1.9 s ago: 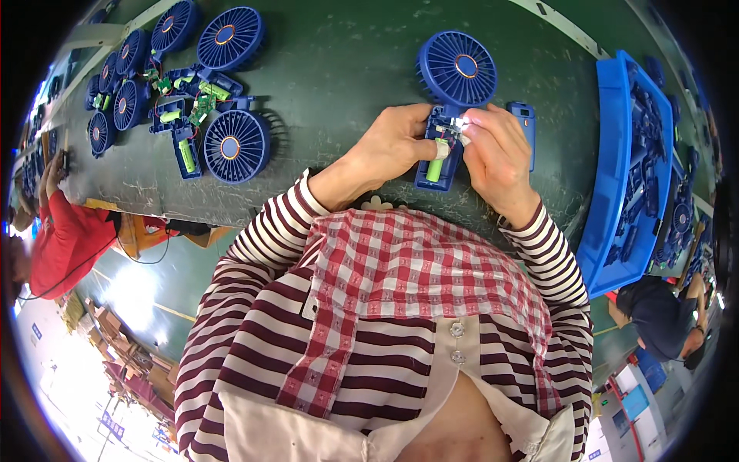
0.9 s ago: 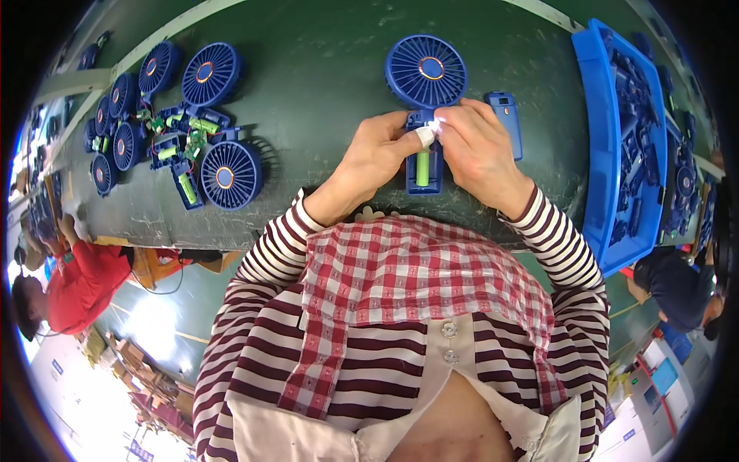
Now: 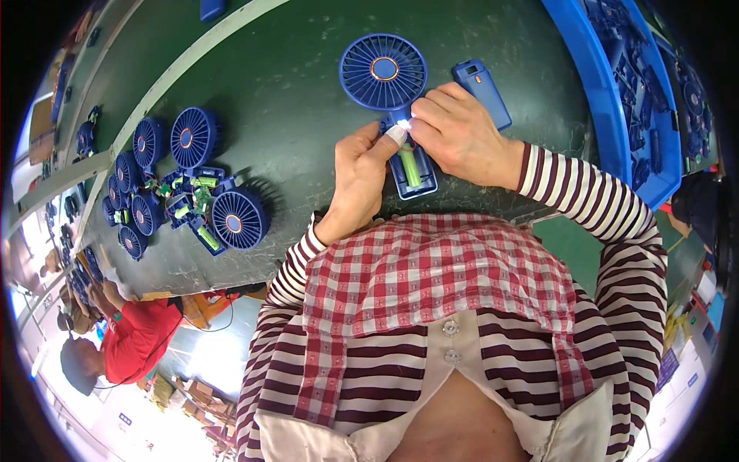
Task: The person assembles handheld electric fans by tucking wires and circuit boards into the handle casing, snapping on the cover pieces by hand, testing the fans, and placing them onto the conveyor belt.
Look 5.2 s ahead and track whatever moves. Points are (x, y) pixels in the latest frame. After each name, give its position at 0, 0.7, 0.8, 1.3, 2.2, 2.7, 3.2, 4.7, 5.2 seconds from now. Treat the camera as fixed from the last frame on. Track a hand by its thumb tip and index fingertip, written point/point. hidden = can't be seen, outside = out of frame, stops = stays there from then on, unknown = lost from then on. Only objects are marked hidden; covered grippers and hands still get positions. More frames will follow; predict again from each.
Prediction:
blue plastic handle cover: (484, 94) (484, 94) (484, 94) (484, 94) (484, 94) (484, 94) (479, 94) (428, 137) (422, 130)
left hand: (400, 129)/(404, 140) (406, 145)/(408, 121) (408, 145)/(408, 121) (402, 139)/(404, 119) (404, 116)/(410, 119) (395, 111)/(406, 106) (396, 107)/(408, 112) (385, 86)/(413, 99) (385, 85)/(415, 100)
right hand: (422, 138)/(423, 131) (428, 129)/(426, 127) (426, 132)/(424, 128) (424, 127)/(425, 124) (422, 123)/(420, 118) (414, 122)/(426, 98) (487, 115)/(502, 86) (441, 165)/(445, 110) (432, 155)/(438, 106)

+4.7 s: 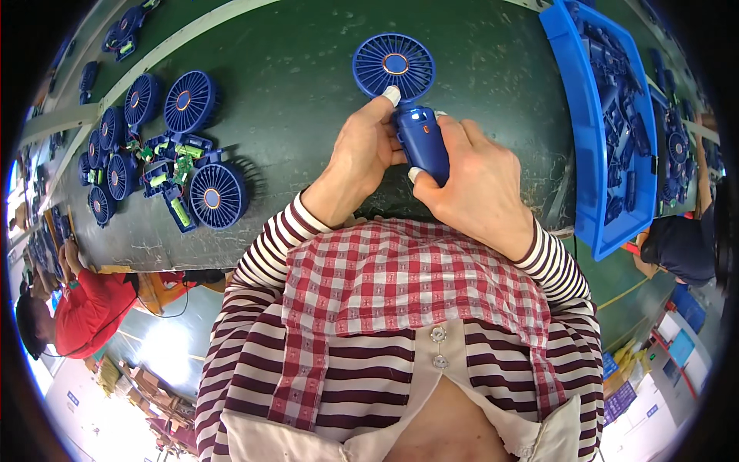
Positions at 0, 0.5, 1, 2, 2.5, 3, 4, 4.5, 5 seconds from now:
blue handheld fan: (404, 106) (401, 103) (406, 102) (412, 92) (444, 83) (438, 82) outside outside outside
blue plastic handle cover: (424, 143) (417, 136) (419, 137) (431, 138) (446, 136) (449, 127) outside outside outside
left hand: (393, 89)/(414, 107) (393, 88)/(415, 109) (411, 100)/(419, 112) (407, 100)/(419, 104) (413, 100)/(422, 95) (428, 116)/(427, 91) outside outside outside
right hand: (432, 172)/(444, 120) (423, 161)/(437, 117) (420, 159)/(438, 115) (414, 140)/(423, 137) (410, 140)/(405, 137) (411, 142)/(410, 129) (396, 103)/(388, 86) (400, 103)/(395, 85) outside

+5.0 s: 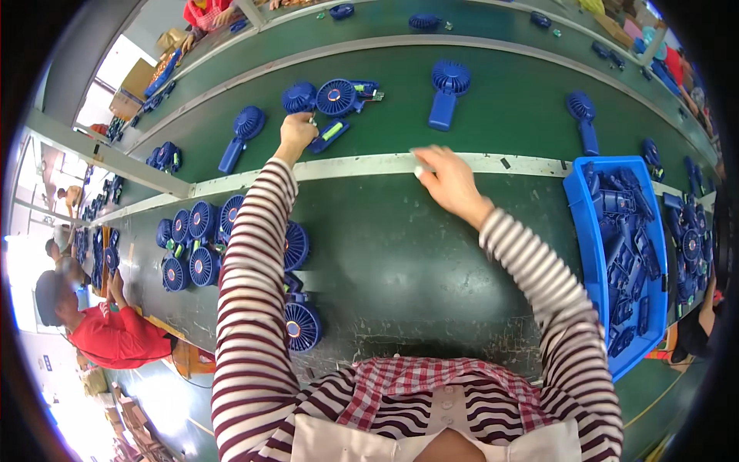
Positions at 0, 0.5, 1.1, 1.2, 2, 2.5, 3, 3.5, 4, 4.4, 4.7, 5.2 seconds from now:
blue handheld fan: (309, 113) (279, 203) (299, 281) stops
blue handheld fan: (348, 96) (367, 100) (450, 248) (442, 265) (471, 266) (534, 263) (518, 279) (480, 293) (467, 288) (459, 270) (435, 250) (452, 271)
left hand: (311, 128)/(310, 115) (239, 226)/(249, 207) (318, 299)/(322, 281) (365, 320)/(371, 304) (451, 277)/(456, 245) (499, 327)/(502, 273) (494, 323)/(496, 294) (471, 312)/(471, 298) (476, 309)/(472, 301) (468, 283)/(468, 283) (439, 256)/(446, 265) (449, 278)/(457, 267)
right hand: (422, 172)/(417, 155) (383, 112)/(370, 93) (451, 268)/(449, 245) (444, 297)/(448, 275) (487, 244)/(497, 218) (564, 255)/(564, 239) (569, 269)/(543, 257) (526, 279)/(503, 274) (500, 273)/(489, 256) (499, 261)/(489, 244) (469, 294)/(481, 277) (444, 303)/(450, 287)

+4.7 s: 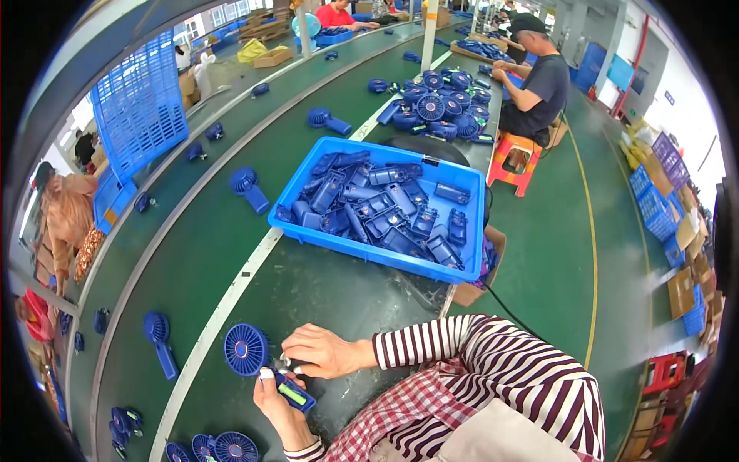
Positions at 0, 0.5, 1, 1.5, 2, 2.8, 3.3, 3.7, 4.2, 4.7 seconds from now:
blue handheld fan: (266, 366) (289, 364) (298, 369) (309, 375) (305, 374) (290, 367) (292, 366) (294, 367) (295, 368) (300, 369)
left hand: (263, 369)/(276, 367) (285, 372)/(287, 360) (300, 368)/(313, 367) (309, 368)/(323, 369) (304, 369)/(317, 369) (289, 368)/(298, 361) (284, 367)/(295, 362) (284, 370)/(297, 359) (286, 368)/(299, 363) (290, 370)/(305, 366)
right hand: (301, 367)/(289, 353) (290, 389)/(277, 380) (301, 375)/(291, 371) (308, 370)/(296, 369) (306, 365)/(295, 364) (318, 368)/(313, 369) (311, 359)/(304, 360) (305, 355)/(298, 355) (308, 357)/(302, 358) (318, 361)/(307, 364)

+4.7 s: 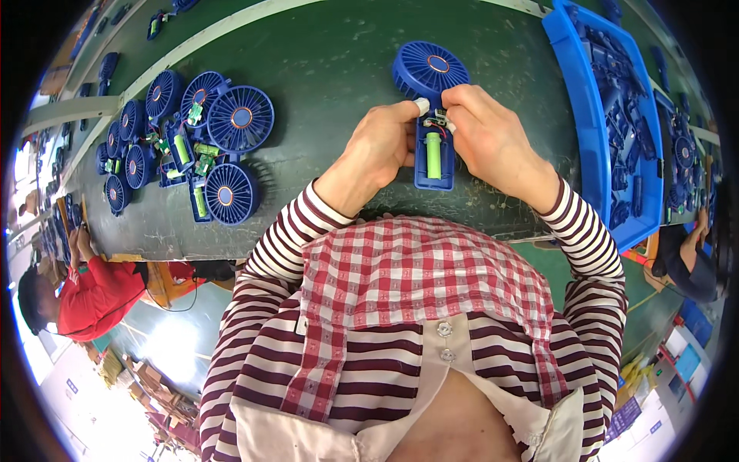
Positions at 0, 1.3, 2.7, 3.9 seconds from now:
blue handheld fan: (432, 111) (433, 120) (411, 97) (387, 90)
left hand: (420, 100)/(435, 113) (432, 123)/(440, 130) (408, 112)/(415, 106) (402, 100)/(412, 94)
right hand: (463, 128)/(454, 117) (456, 137)/(454, 133) (449, 164)/(460, 156) (564, 24)/(564, 15)

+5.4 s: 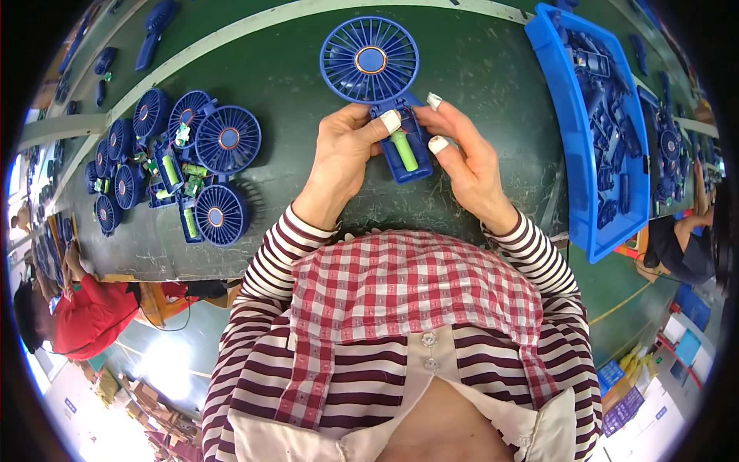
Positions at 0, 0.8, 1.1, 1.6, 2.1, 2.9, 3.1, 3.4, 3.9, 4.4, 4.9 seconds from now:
blue handheld fan: (385, 103) (407, 126) (374, 105) (387, 112) (391, 115) (396, 112) (395, 112) (396, 111) (396, 112) (394, 111) (361, 91)
blue plastic handle cover: (417, 109) (417, 109) (417, 109) (429, 127) (439, 150) (410, 148) (411, 150) (407, 146) (406, 146) (408, 147) (395, 132)
left hand: (392, 114)/(396, 106) (405, 141)/(410, 133) (382, 119)/(391, 111) (392, 122)/(399, 117) (387, 109)/(401, 120) (381, 100)/(404, 116) (380, 99)/(404, 115) (377, 97)/(404, 112) (376, 95)/(405, 110) (400, 108)/(409, 118) (354, 95)/(386, 83)
right hand: (438, 142)/(434, 97) (440, 186)/(409, 171) (445, 155)/(450, 107) (439, 151)/(440, 105) (434, 180)/(453, 135) (412, 174)/(429, 123) (414, 178)/(431, 124) (409, 175)/(427, 122) (410, 173)/(426, 122) (406, 175)/(423, 119) (402, 185)/(435, 114)

